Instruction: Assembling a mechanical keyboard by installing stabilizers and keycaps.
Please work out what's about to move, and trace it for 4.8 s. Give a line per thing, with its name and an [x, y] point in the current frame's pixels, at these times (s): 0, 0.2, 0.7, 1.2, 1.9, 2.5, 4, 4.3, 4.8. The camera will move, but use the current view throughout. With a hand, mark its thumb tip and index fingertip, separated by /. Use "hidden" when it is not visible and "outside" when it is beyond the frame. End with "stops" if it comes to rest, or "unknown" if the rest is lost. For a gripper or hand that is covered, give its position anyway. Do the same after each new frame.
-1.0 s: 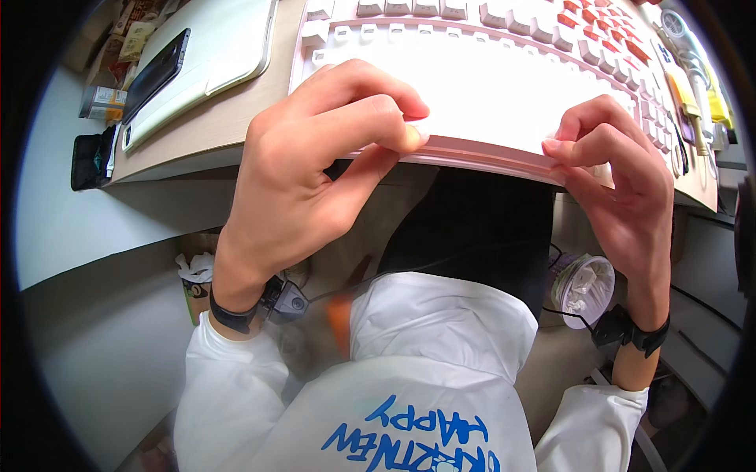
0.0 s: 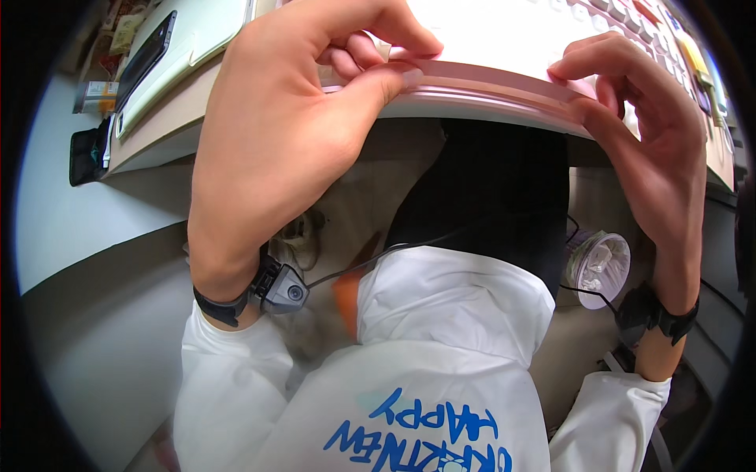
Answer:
long pink spacebar keycap: [491, 76] [484, 72] [484, 69] [482, 63] [475, 62] [484, 76] [472, 81] [477, 83] [456, 89]
left hand: [379, 80]/[415, 53] [376, 77]/[416, 54] [433, 78]/[417, 51] [438, 78]/[414, 52] [429, 81]/[406, 45] [427, 94]/[399, 59] [394, 99]/[404, 57] [383, 99]/[404, 58] [287, 113]/[298, 61]
right hand: [575, 103]/[568, 81] [566, 107]/[560, 92] [563, 108]/[559, 99] [552, 97]/[542, 69] [566, 108]/[537, 68] [565, 116]/[550, 82] [563, 106]/[549, 73] [575, 130]/[544, 92] [559, 153]/[530, 94]

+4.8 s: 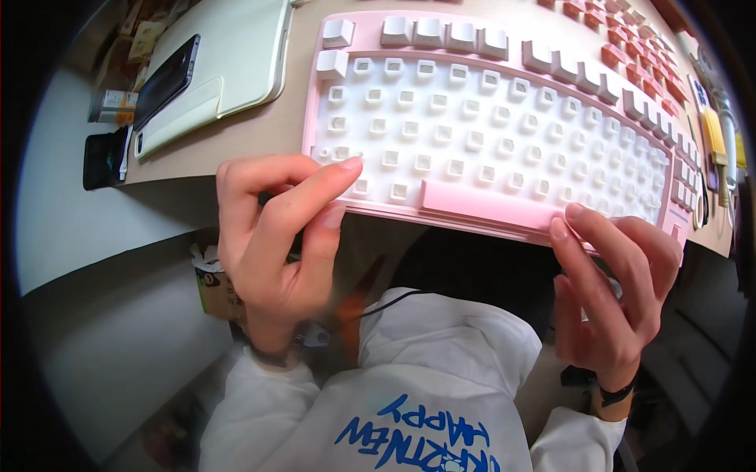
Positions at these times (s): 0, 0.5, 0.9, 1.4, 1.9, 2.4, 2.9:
long pink spacebar keycap: [496, 208] [488, 207] [495, 212] [516, 214] [520, 218] [514, 215] [524, 221]
left hand: [332, 205]/[351, 166] [297, 227]/[306, 238] [347, 243]/[352, 219] [434, 231]/[467, 204] [413, 238]/[471, 219] [428, 243]/[492, 224] [515, 243]/[562, 216]
right hand: [569, 277]/[561, 230] [537, 268]/[526, 230] [554, 261]/[536, 225] [582, 259]/[589, 234] [587, 285]/[593, 247] [603, 310]/[607, 273] [607, 307]/[619, 270]

